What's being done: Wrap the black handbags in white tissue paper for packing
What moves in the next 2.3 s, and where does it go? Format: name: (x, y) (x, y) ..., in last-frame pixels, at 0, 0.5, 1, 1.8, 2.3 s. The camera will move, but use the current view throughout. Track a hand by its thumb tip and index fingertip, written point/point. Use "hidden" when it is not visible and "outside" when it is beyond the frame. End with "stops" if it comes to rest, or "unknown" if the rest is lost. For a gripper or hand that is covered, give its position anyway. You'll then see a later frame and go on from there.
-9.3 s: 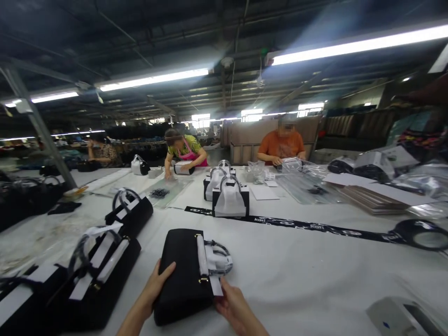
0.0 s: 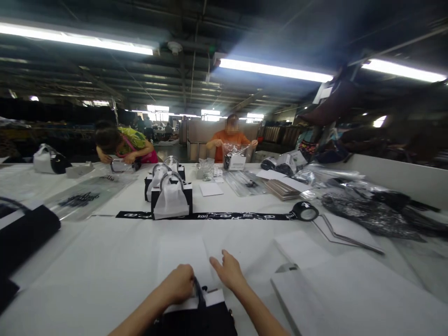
black handbag with plastic-covered handles: (193, 317) (187, 309) (185, 315) (190, 331) outside
white tissue paper strip: (182, 261) (181, 253) (180, 273) (192, 287) (186, 289)
left hand: (193, 283)/(194, 290) (196, 286)/(200, 278) (196, 284)/(197, 280) (186, 273)/(189, 277) (181, 279)/(183, 275)
right hand: (215, 260)/(223, 251) (199, 245)/(197, 243) (195, 277)/(195, 281) (180, 332)/(182, 316) (188, 322)/(183, 314)

